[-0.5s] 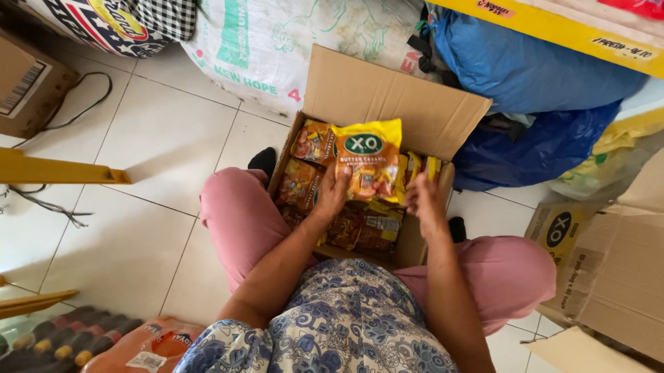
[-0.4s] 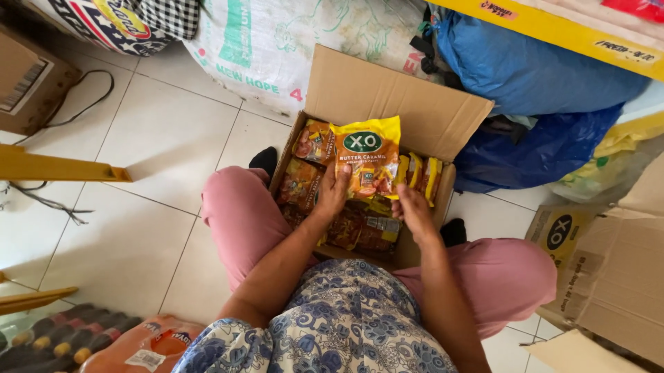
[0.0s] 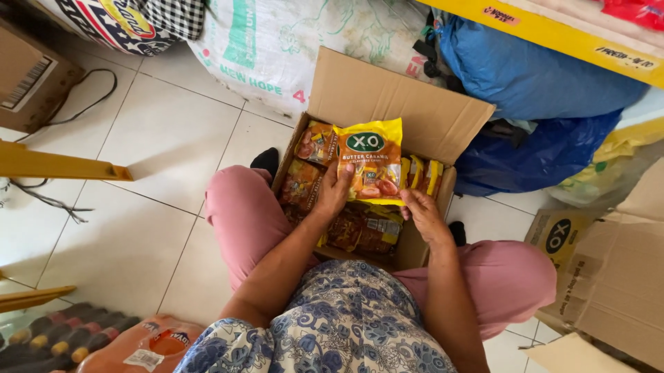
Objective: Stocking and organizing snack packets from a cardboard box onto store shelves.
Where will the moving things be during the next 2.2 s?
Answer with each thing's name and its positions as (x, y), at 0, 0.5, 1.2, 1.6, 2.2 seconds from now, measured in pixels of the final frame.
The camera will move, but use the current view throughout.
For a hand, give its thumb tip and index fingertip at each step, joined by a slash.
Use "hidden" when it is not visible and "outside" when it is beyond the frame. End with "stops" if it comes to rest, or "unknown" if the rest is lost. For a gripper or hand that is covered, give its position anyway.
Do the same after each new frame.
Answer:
yellow and brown XO candy packet: (370, 162) (388, 184) (379, 194) (385, 196) (380, 197)
left hand: (349, 165)/(347, 159) (376, 193)/(364, 178) (370, 187)/(364, 170) (373, 186)/(367, 176) (375, 192)/(365, 179)
right hand: (405, 192)/(399, 200) (400, 190)/(393, 177) (389, 197)/(386, 179) (403, 193)/(388, 181) (393, 190)/(390, 177)

